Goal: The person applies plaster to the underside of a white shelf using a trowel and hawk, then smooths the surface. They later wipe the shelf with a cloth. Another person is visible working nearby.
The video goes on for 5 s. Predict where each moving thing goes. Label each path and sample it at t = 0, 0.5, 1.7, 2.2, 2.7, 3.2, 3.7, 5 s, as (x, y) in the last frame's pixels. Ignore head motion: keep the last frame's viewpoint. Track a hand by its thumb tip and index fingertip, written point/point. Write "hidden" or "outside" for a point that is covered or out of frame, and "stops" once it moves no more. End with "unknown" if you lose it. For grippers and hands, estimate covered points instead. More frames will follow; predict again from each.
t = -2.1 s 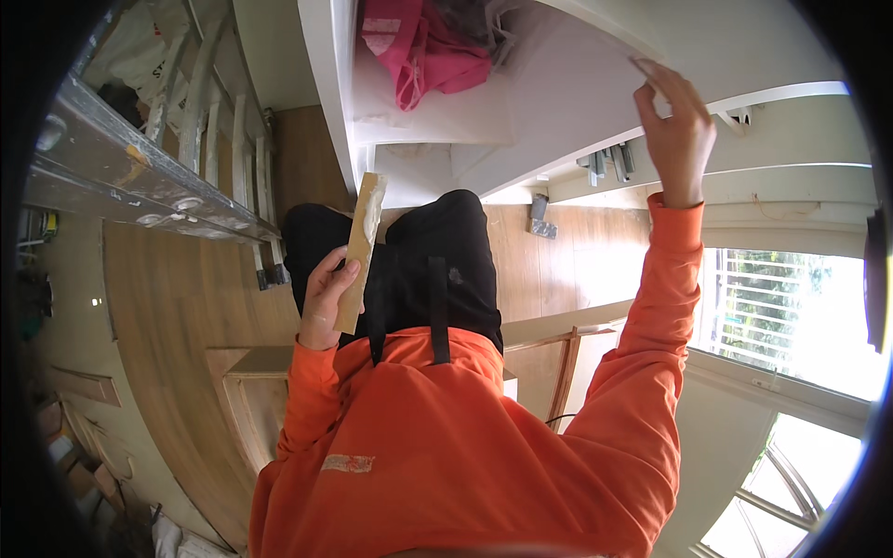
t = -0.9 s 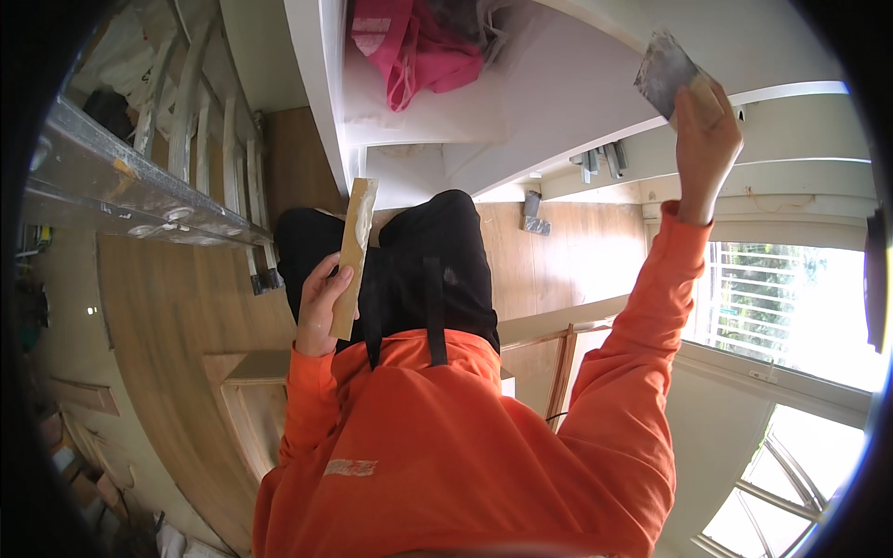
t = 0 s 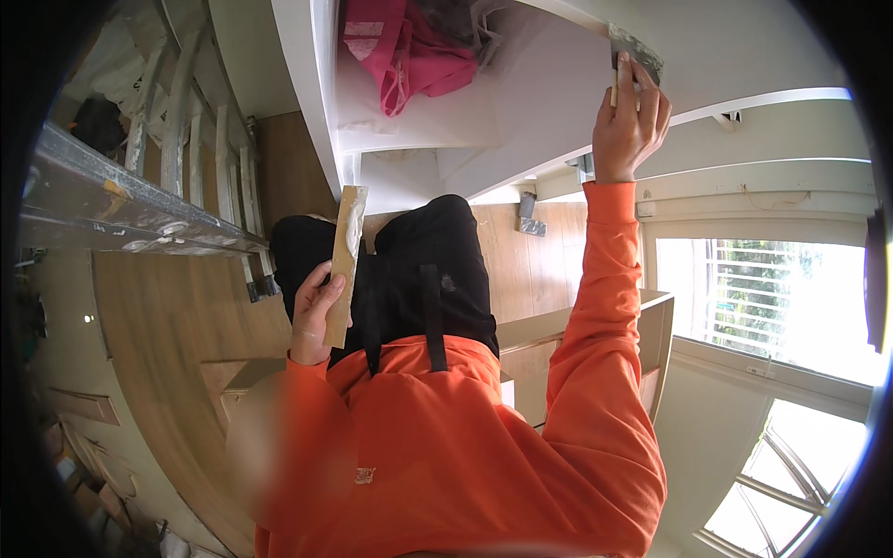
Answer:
wide metal putty scraper with wooden grip: (633, 63) (668, 67) (633, 30) (647, 37) (637, 39) (648, 39) (633, 42) (619, 68)
right hand: (619, 86)/(620, 58) (669, 76)/(663, 46) (637, 33)/(629, 9) (655, 43)/(653, 20) (639, 48)/(635, 23) (654, 47)/(651, 25) (634, 51)/(624, 25) (614, 92)/(621, 60)

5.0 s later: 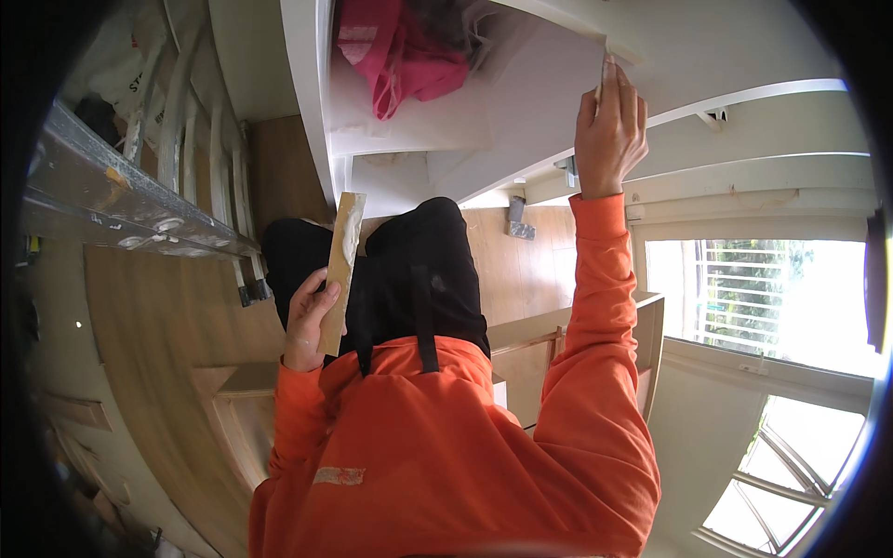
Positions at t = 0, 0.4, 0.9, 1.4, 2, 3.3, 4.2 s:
wide metal putty scraper with wooden grip: (604, 70) (604, 75) (534, 144) (516, 169) hidden hidden (515, 322)
narrow wooden strip with plaster: (342, 272) (344, 270) (352, 265) (365, 258) (374, 263) (363, 270) (394, 231)
left hand: (334, 283)/(340, 268) (337, 283)/(343, 267) (348, 280)/(356, 263) (362, 272)/(368, 255) (368, 276)/(374, 259) (360, 284)/(364, 262) (386, 247)/(388, 235)
right hand: (600, 93)/(606, 62) (598, 92)/(606, 61) (534, 159)/(543, 129) (524, 178)/(530, 165) (657, 52)/(657, 31) (621, 15)/(621, 6) (532, 342)/(550, 349)

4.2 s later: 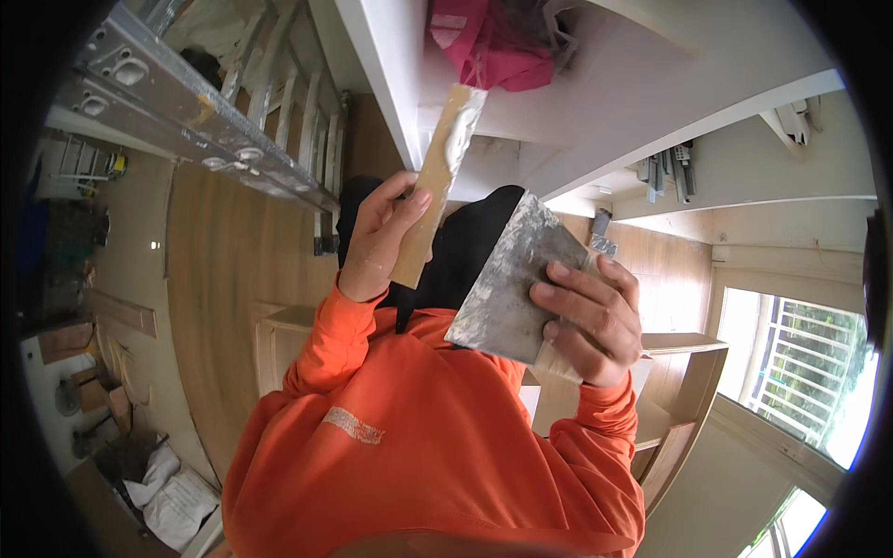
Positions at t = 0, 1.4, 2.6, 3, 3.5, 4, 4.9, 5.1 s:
wide metal putty scraper with wooden grip: (527, 286) (719, 180) (649, 148) (617, 149) (606, 146) (579, 160) (577, 178) (575, 181)
narrow wooden strip with plaster: (438, 184) (423, 197) (405, 206) (385, 215) (384, 218) (380, 208) (396, 199) (396, 201)
left hand: (426, 196)/(434, 189) (409, 209)/(416, 200) (392, 216)/(401, 213) (374, 227)/(383, 223) (373, 231)/(381, 222) (372, 222)/(379, 212) (389, 218)/(391, 198) (389, 219)/(391, 199)
right hand: (544, 315)/(557, 322) (700, 209)/(718, 204) (630, 188)/(657, 170) (621, 195)/(637, 175) (600, 195)/(624, 169) (574, 205)/(594, 180) (567, 222)/(586, 195) (566, 223)/(586, 196)

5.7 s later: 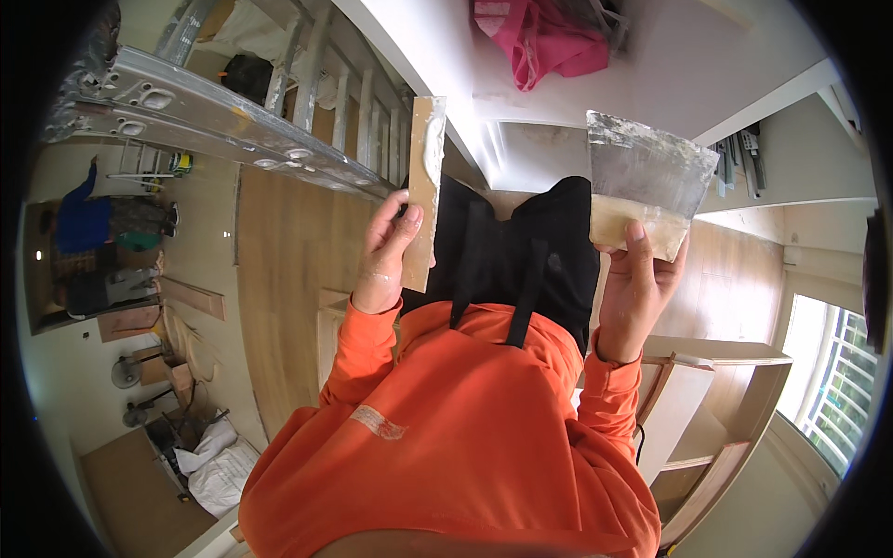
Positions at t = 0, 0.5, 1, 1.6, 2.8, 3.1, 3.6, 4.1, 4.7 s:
wide metal putty scraper with wooden grip: (643, 183) (629, 198) (615, 199) (586, 216) (90, 474) (169, 413) (401, 217) (548, 186) (758, 200)
narrow wooden strip with plaster: (423, 193) (412, 188) (406, 182) (416, 183) (429, 196) (429, 178) (425, 117) (417, 182) (493, 188)
left hand: (413, 208)/(419, 192) (403, 203)/(410, 185) (397, 204)/(406, 185) (403, 204)/(408, 184) (421, 212)/(413, 200) (427, 214)/(426, 201) (428, 197)/(436, 184) (409, 201)/(418, 194) (484, 202)/(492, 200)
right hand: (638, 228)/(657, 202) (626, 234)/(641, 216) (610, 234)/(624, 214) (579, 252)/(595, 231) (209, 545)/(122, 457) (272, 467)/(202, 410) (435, 268)/(435, 220) (556, 230)/(566, 190) (744, 252)/(767, 218)

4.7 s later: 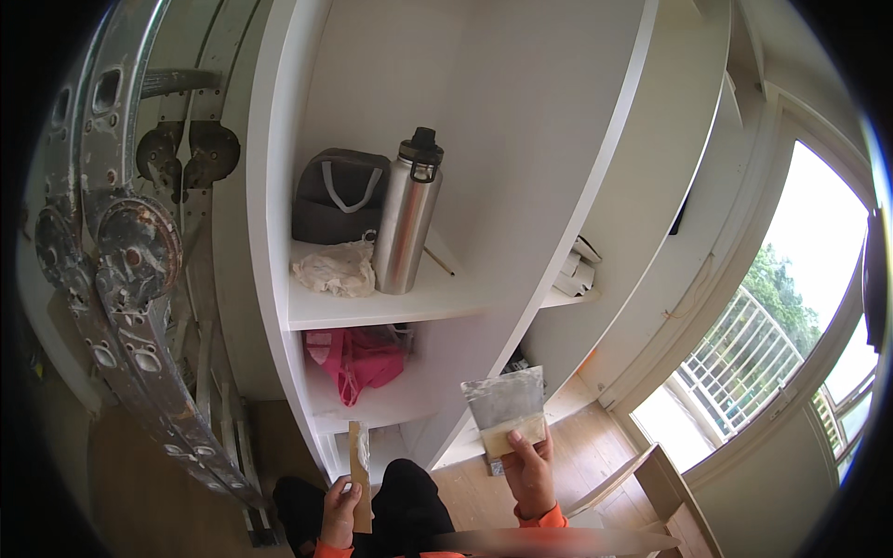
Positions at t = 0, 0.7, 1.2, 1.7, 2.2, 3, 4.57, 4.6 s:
wide metal putty scraper with wooden grip: (508, 409) (722, 203) (753, 99) (713, 38) (690, 31) (684, 26) (690, 3) (689, 2)
narrow wooden strip with plaster: (360, 476) (456, 379) (514, 306) (499, 229) (506, 241) (503, 237) (500, 261) (500, 260)
left hand: (357, 485)/(361, 483) (446, 387)/(451, 392) (502, 309)/(506, 317) (489, 230)/(495, 241) (495, 240)/(500, 251) (494, 234)/(500, 248) (489, 261)/(496, 269) (489, 261)/(495, 269)
right hand: (513, 434)/(519, 412) (703, 225)/(725, 223) (745, 113)/(748, 105) (718, 53)/(708, 24) (700, 41)/(692, 23) (696, 34)/(688, 22) (706, 2)/outside (707, 1)/outside

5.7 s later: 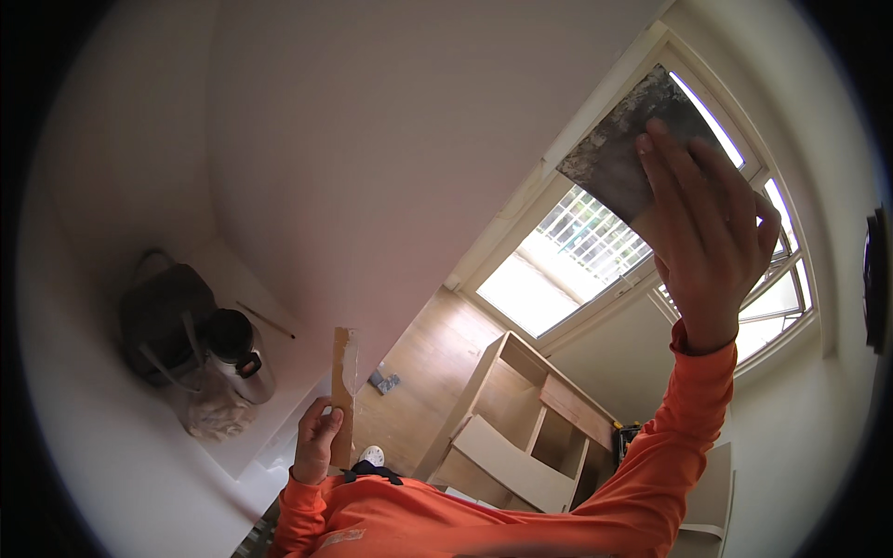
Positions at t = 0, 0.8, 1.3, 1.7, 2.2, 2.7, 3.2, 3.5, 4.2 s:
wide metal putty scraper with wooden grip: (639, 153) (402, 411) (389, 390) (386, 385) (499, 288) (688, 245) (619, 123) (608, 125) (614, 115)
narrow wooden strip with plaster: (342, 398) (325, 370) (338, 371) (336, 365) (325, 359) stops
left hand: (338, 412)/(343, 404) (317, 391)/(320, 383) (332, 401)/(332, 396) (331, 394)/(331, 386) (320, 378)/(324, 374) stops
right hand: (669, 182)/(649, 145) (428, 420)/(421, 419) (403, 399)/(394, 401) (404, 391)/(391, 390) (511, 325)/(505, 290) (657, 258)/(682, 237) (629, 155)/(629, 123) (619, 153)/(614, 125) (635, 145)/(619, 111)

